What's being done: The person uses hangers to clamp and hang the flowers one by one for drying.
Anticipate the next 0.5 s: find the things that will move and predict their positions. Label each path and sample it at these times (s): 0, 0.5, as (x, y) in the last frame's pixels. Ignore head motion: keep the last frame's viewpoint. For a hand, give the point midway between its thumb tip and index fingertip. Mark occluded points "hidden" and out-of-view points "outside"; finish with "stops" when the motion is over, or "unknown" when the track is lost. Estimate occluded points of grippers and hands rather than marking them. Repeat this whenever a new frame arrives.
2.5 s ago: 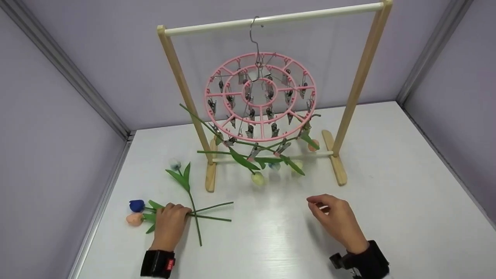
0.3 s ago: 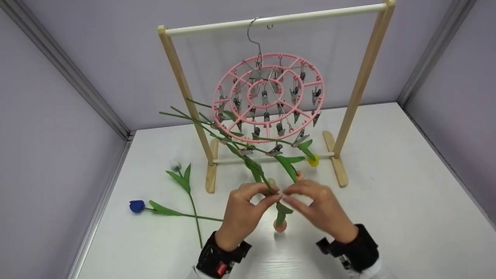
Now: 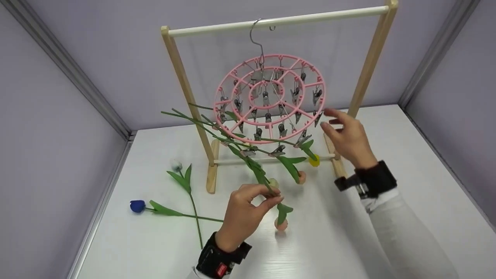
right hand: (320, 119) (309, 112)

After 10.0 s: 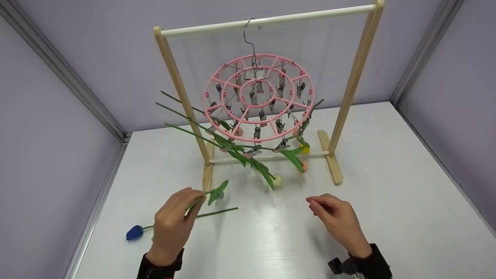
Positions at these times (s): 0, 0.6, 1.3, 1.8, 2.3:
pale blue tulip: (205, 195) (271, 196) (294, 191) (288, 189) (276, 191)
left hand: (206, 194) (265, 189) (295, 179) (291, 182) (280, 184)
right hand: (308, 200) (294, 196) (293, 195) (322, 107) (309, 85)

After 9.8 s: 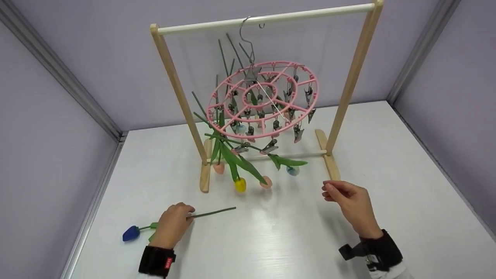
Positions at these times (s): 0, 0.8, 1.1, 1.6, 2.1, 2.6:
dark blue tulip: hidden (186, 214) (205, 214) (246, 201) (270, 190) (276, 189)

